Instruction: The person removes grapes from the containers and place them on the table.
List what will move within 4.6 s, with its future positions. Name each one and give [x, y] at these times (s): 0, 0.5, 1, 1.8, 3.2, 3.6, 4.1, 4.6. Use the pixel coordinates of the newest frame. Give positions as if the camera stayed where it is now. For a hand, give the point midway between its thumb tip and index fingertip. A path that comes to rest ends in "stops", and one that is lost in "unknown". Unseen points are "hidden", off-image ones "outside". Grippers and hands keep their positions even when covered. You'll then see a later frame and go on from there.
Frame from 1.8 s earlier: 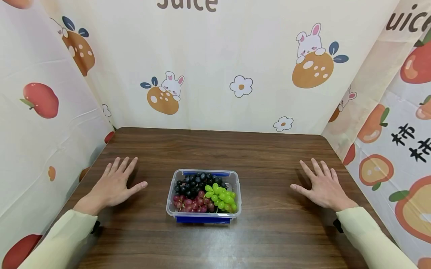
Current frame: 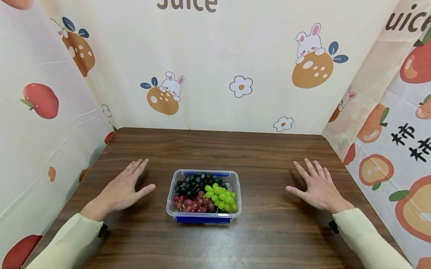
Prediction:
right hand: [293, 175] [293, 176] [291, 177] [287, 178] [277, 181] [275, 182] [271, 184] [268, 185]

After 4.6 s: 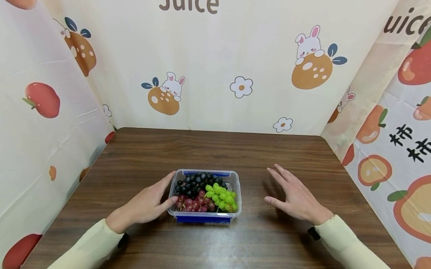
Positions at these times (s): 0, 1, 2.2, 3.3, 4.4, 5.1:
right hand: [268, 185] [256, 185] [244, 189] [231, 193] [221, 198] [218, 200]

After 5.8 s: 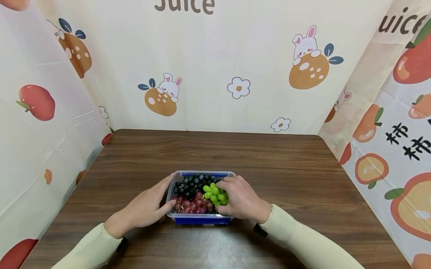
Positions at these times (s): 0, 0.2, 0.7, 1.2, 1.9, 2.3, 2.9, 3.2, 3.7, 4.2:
bunch of green grapes: [219, 196] [218, 196] [218, 195] [218, 193] [223, 185] [231, 175] [246, 163] [250, 161] [254, 162] [254, 164]
right hand: [215, 199] [216, 199] [217, 200] [217, 200] [222, 195] [228, 183] [246, 172] [251, 171] [256, 171] [258, 173]

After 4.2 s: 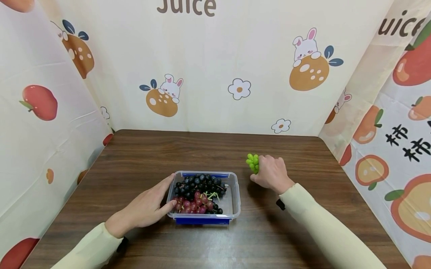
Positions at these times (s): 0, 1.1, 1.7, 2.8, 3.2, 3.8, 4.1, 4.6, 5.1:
bunch of green grapes: [255, 164] [253, 170] [258, 174] stops
right hand: [259, 174] [254, 174] [253, 175] [243, 168] [236, 172] [225, 180] [220, 185] [214, 192] [208, 196]

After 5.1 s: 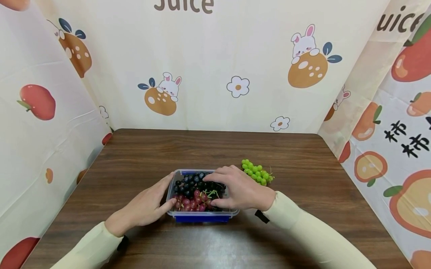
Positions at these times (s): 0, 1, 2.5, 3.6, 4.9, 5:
bunch of red grapes: [193, 203] [193, 203] [193, 204] [202, 192] [222, 167] [223, 166]
right hand: [207, 194] [199, 204] [198, 204] [209, 190] [228, 169] [229, 168]

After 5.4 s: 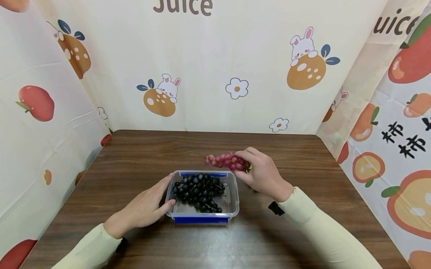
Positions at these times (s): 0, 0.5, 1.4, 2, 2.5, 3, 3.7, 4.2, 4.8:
bunch of red grapes: [230, 161] [240, 156] [261, 150] [272, 151] [276, 154] [277, 160] [277, 167] stops
right hand: [234, 164] [245, 159] [265, 154] [276, 156] [281, 159] [283, 165] [284, 173] stops

